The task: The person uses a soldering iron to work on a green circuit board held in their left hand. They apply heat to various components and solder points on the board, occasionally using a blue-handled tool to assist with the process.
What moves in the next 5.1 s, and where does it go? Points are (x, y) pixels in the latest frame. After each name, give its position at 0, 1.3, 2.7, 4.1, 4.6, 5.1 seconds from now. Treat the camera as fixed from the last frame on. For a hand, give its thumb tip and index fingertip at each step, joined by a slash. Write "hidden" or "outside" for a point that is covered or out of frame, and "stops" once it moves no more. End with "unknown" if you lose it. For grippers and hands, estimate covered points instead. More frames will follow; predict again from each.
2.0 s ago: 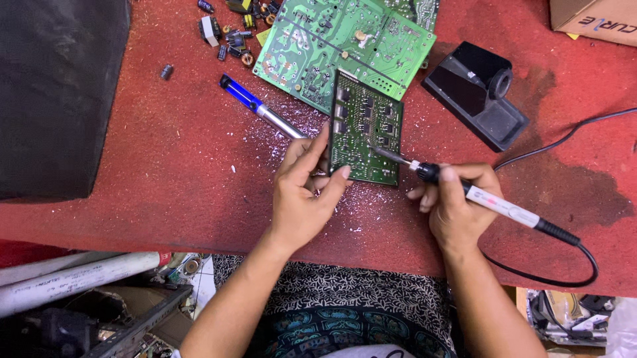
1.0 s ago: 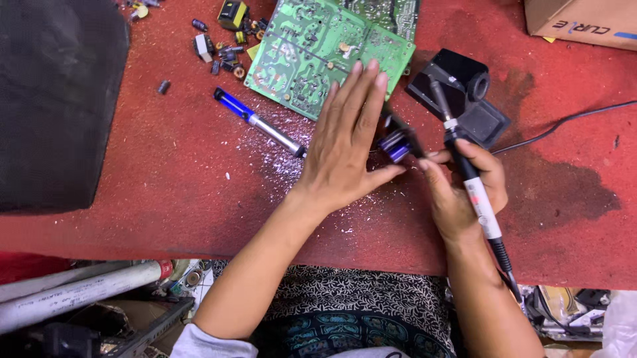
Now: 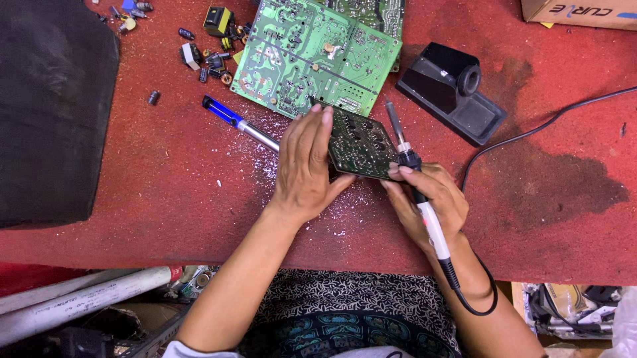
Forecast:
small green circuit board with black rim: (358, 142) (357, 144) (320, 119) stops
white and black soldering iron: (420, 197) (415, 202) (427, 176) (403, 197) (403, 198) (418, 180)
left hand: (358, 173)/(329, 115) (362, 178)/(319, 115) (290, 146)/(277, 115) (290, 149)/(276, 115) stops
right hand: (385, 178)/(401, 168) (381, 184)/(393, 172) (402, 166)/(406, 156) (371, 184)/(384, 173) (371, 185)/(384, 176) (396, 163)/(399, 164)

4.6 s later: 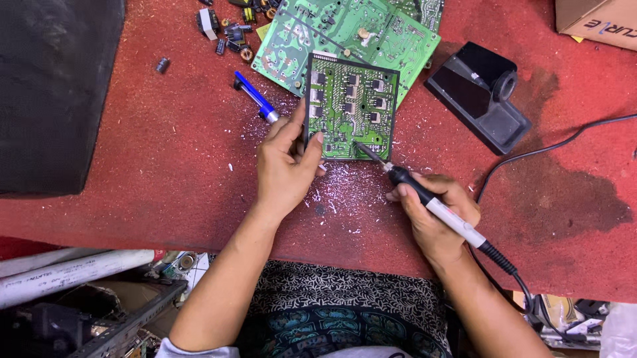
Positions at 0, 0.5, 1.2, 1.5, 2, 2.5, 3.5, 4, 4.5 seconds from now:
white and black soldering iron: (430, 202) (445, 185) (424, 207) (431, 200) (449, 177) (446, 179) (440, 183) stops
right hand: (396, 185)/(412, 177) (424, 165)/(425, 166) (393, 189)/(409, 183) (400, 184)/(413, 180) (427, 159)/(427, 163) (422, 162)/(424, 159) (415, 166)/(422, 162) (417, 165)/(421, 161) (408, 175)/(418, 166)

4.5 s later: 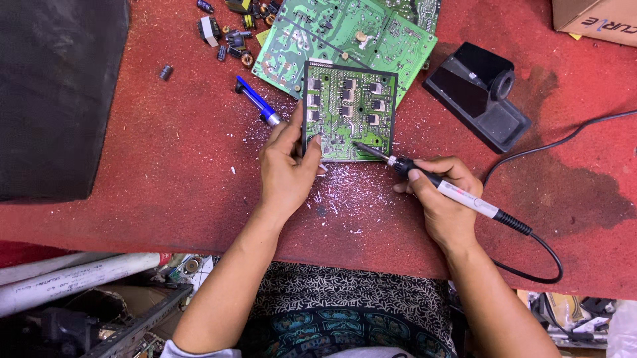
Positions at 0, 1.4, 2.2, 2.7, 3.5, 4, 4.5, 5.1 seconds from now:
white and black soldering iron: (439, 185) (442, 168) (442, 174) (427, 199) (411, 218) (456, 194) (457, 205) (452, 198)
left hand: (312, 142)/(298, 106) (313, 140)/(298, 107) (310, 139)/(297, 114) (312, 138)/(297, 114) (311, 137)/(296, 113) (324, 144)/(303, 110) (326, 148)/(307, 120) (325, 149)/(305, 123)
right hand: (408, 175)/(417, 166) (419, 158)/(419, 146) (420, 162)/(421, 152) (398, 189)/(411, 175) (386, 204)/(396, 192) (435, 171)/(444, 167) (444, 178)/(451, 179) (439, 170)/(446, 168)

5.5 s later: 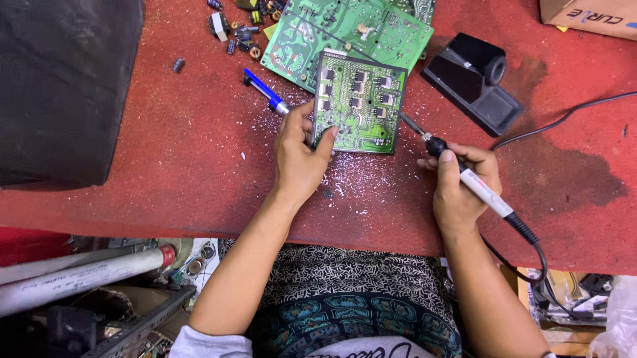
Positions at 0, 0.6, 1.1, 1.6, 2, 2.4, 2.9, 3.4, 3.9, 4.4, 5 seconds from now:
white and black soldering iron: (465, 174) (477, 130) (467, 136) (449, 144) (441, 146) (466, 155) (474, 126) (471, 133) (462, 147) (439, 180) (436, 181)
left hand: (332, 131)/(313, 108) (339, 139)/(323, 115) (338, 137)/(322, 114) (338, 138)/(322, 113) (337, 137)/(321, 114) (336, 137)/(321, 113) (340, 139)/(325, 116) (337, 138)/(321, 114) (332, 135)/(314, 113) (331, 132)/(312, 110) (315, 125)/(312, 110)
right hand: (444, 152)/(447, 150) (467, 109)/(469, 99) (450, 112)/(459, 103) (429, 122)/(447, 108) (419, 129)/(429, 116) (442, 136)/(459, 121) (472, 100)/(460, 94) (468, 108)/(453, 106) (455, 124)/(443, 121) (416, 168)/(420, 155) (416, 166)/(417, 155)

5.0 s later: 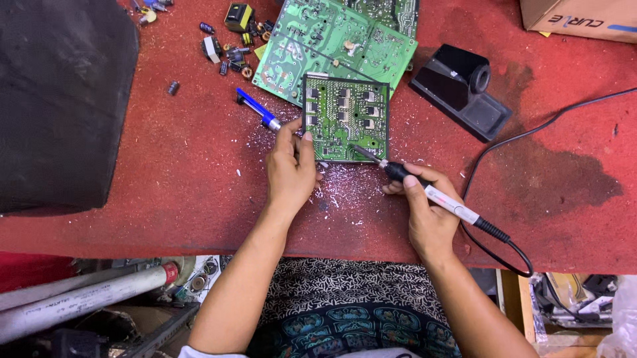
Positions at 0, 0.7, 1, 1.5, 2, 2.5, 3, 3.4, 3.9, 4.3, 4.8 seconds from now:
white and black soldering iron: (427, 189) (426, 189) (425, 189) (436, 166) (442, 144) (442, 148) (440, 162) (434, 173) (428, 182) (428, 184) (432, 175)
right hand: (407, 175)/(407, 164) (405, 175)/(405, 164) (405, 176)/(405, 163) (393, 156)/(395, 148) (400, 130)/(403, 137) (410, 129)/(410, 139) (406, 143)/(408, 142) (400, 160)/(410, 154) (396, 170)/(406, 162) (396, 169)/(406, 161) (398, 161)/(407, 153)

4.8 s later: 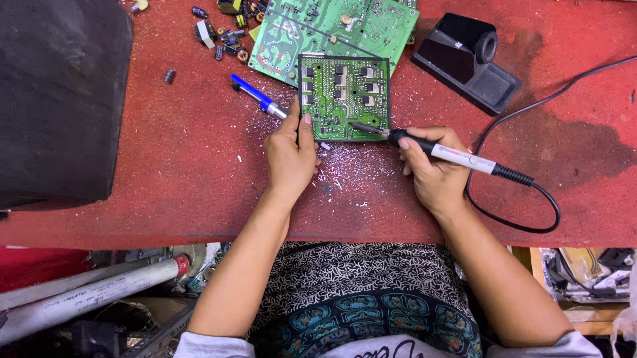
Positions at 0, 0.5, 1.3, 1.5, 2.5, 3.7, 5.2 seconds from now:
white and black soldering iron: (438, 151) (412, 182) (405, 183) (402, 186) stops
blue and silver desoldering pump: (272, 107) (272, 107) (272, 107) (272, 107) (275, 108) (271, 43) (255, 68)
left hand: (305, 120)/(299, 100) (308, 120)/(300, 100) (306, 120)/(297, 101) (306, 121)/(298, 101) (288, 98)/(260, 119) (257, 36)/(271, 25) (219, 42)/(252, 14)
right hand: (402, 138)/(411, 130) (381, 158)/(392, 153) (376, 164)/(387, 159) (375, 165)/(385, 162) (374, 167)/(383, 165) stops

